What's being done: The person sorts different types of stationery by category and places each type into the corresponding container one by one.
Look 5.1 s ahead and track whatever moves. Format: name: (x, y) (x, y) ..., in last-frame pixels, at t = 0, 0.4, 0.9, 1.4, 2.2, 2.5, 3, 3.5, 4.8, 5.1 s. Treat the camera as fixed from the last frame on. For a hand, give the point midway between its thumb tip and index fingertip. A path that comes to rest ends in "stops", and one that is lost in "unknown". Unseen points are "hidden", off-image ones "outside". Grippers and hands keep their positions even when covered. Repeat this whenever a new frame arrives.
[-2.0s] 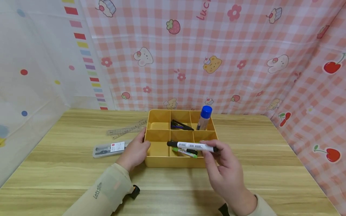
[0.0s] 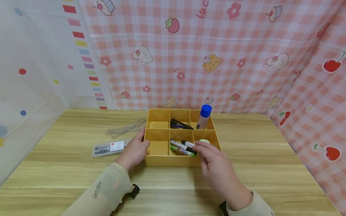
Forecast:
white marker with black cap: (192, 146) (192, 145) (190, 144) (188, 148) (185, 148) stops
right hand: (194, 149) (194, 150) (194, 150) (194, 148) (192, 149) (207, 143) (212, 143) (214, 140) (213, 144) (213, 145)

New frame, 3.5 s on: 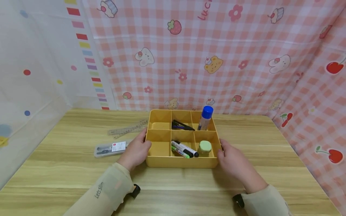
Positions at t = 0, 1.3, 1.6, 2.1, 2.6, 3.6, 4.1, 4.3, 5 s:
clear plastic compass case: (111, 149) (116, 148) (117, 148) (115, 146) (114, 138) (129, 122) (141, 118) (144, 119) (153, 123)
left hand: (149, 131) (110, 147) (110, 147) (108, 147) (108, 141) (123, 125) (135, 120) (138, 120) (148, 123)

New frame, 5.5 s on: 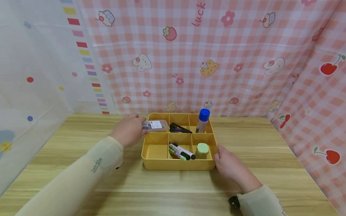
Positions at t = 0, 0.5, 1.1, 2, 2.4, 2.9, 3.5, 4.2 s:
left hand: (147, 126) (151, 125) (153, 122) (130, 131) (129, 138) (125, 138) (122, 137) (120, 139)

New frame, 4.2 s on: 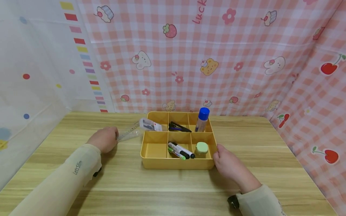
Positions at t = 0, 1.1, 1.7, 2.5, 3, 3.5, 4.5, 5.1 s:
transparent ruler: (123, 137) (123, 134) (124, 134) (126, 132) (126, 133) (113, 128) (140, 143) (144, 147)
left hand: (119, 138) (118, 139) (119, 138) (123, 135) (124, 136) (109, 133) (133, 143) (140, 145)

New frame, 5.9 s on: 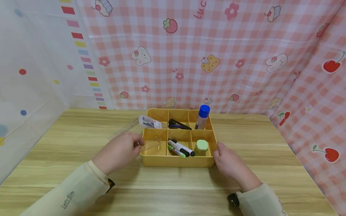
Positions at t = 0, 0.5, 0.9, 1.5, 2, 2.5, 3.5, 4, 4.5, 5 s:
left hand: (143, 144) (144, 144) (145, 145) (147, 145) (147, 144) (147, 144) (148, 144) (148, 136) (141, 129) (133, 124)

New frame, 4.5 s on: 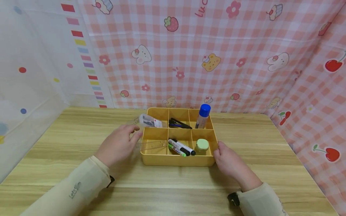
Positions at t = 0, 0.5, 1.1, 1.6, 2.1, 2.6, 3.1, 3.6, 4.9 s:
transparent ruler: (131, 124) (131, 124) (131, 124) (128, 125) (128, 126) (128, 126) (126, 128) (125, 130) (129, 120)
left hand: (142, 128) (134, 123) (129, 126) (128, 130) (128, 134) (127, 135) (124, 139) (121, 135) (125, 129)

